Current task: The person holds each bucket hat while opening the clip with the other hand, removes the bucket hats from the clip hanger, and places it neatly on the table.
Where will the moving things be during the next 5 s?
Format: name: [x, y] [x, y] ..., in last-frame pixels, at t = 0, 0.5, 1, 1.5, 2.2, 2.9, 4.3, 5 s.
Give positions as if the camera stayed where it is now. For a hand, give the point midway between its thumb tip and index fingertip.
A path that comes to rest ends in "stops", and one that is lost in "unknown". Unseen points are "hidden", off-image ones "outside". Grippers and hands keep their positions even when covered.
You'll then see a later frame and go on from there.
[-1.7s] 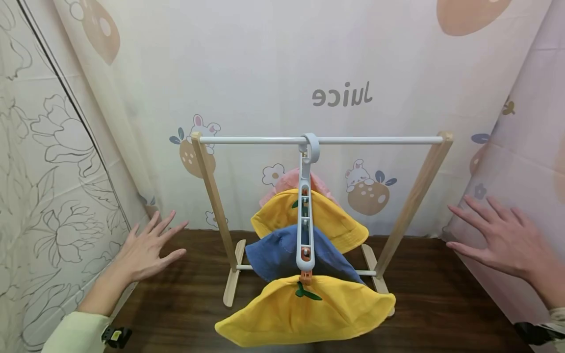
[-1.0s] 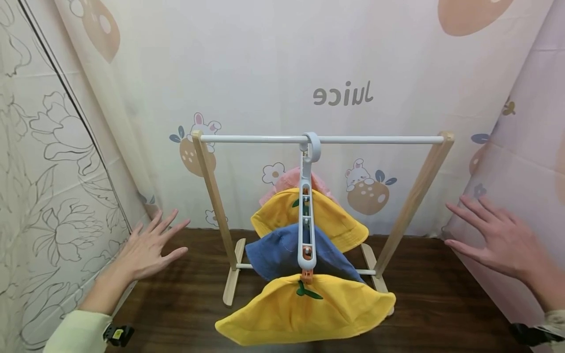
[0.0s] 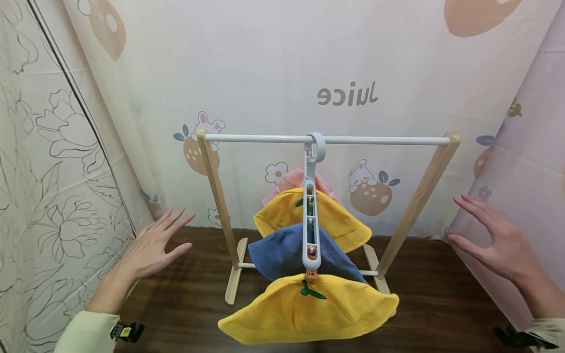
left hand: [200, 231] [203, 231] [205, 232] [210, 233] [218, 235] [223, 236] [233, 242] [243, 245]
right hand: [464, 218] [465, 218] [469, 213] [468, 215] [462, 218] [451, 223] [422, 236] [409, 242]

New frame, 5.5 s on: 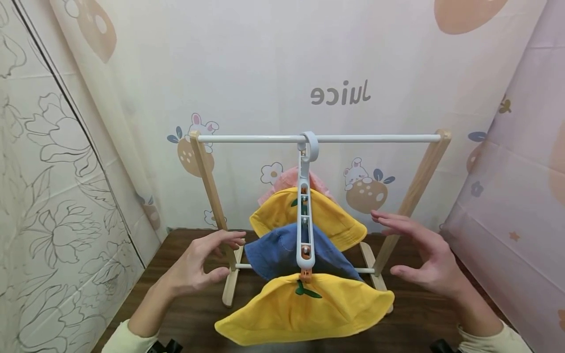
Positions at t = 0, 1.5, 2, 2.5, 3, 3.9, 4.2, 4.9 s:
left hand: [247, 252] [270, 272] [274, 279] [280, 285] stops
right hand: [392, 245] [366, 252] [358, 253] [354, 255] [354, 256] [353, 258] [351, 257] [333, 262]

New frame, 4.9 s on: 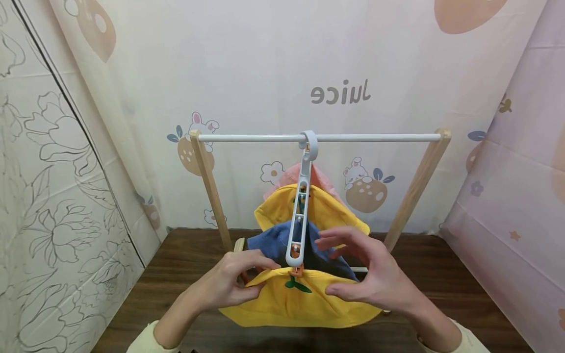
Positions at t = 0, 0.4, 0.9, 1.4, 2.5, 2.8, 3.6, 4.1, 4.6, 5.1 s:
yellow bucket hat with green sprout: [300, 301] [298, 301] [296, 301] [294, 302] [292, 301] [290, 301] [288, 300] [287, 301] stops
left hand: [279, 281] [279, 282] [280, 281] [280, 282] [278, 280] [276, 279] [272, 276] stops
right hand: [333, 261] [324, 263] [317, 263] [309, 268] [299, 270] [295, 270] [286, 267] [281, 264] stops

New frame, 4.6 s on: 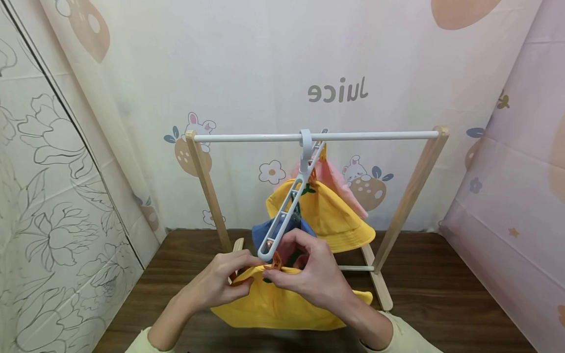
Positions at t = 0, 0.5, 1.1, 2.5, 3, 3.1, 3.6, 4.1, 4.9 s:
yellow bucket hat with green sprout: [283, 301] [281, 302] [280, 302] [278, 301] [278, 301] [278, 302] [279, 303] [272, 303] [269, 304]

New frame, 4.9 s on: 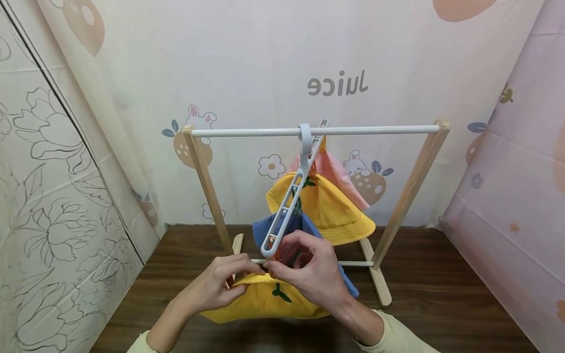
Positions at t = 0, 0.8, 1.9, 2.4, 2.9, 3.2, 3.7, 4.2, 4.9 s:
yellow bucket hat with green sprout: [268, 299] [266, 303] [265, 303] [266, 303] [265, 302] [264, 301] [257, 299] [242, 300] [218, 296]
white clip hanger with colored clips: [297, 182] [295, 184] [292, 179] [290, 178] [289, 180] [290, 180] [295, 183] [304, 184] [314, 182]
left hand: [264, 282] [263, 285] [262, 286] [263, 285] [261, 284] [257, 283] [242, 280] [228, 278] [200, 275]
right hand: [278, 259] [272, 257] [259, 235] [264, 236] [272, 239] [282, 240] [306, 236] [333, 226] [362, 216]

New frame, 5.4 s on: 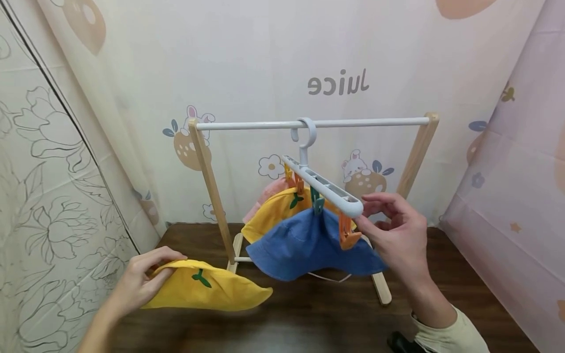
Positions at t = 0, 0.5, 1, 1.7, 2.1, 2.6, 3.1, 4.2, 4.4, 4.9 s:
yellow bucket hat with green sprout: [204, 287] [197, 283] [194, 285] [194, 293] [193, 295] [193, 298] stops
left hand: [188, 266] [178, 260] [184, 259] [190, 260] [191, 264] [192, 267] [191, 271] [192, 271] [192, 270] [193, 259]
right hand: [370, 205] [372, 200] [370, 200] [371, 201] [371, 201] [369, 203] [369, 203] [353, 201] [352, 201] [353, 194]

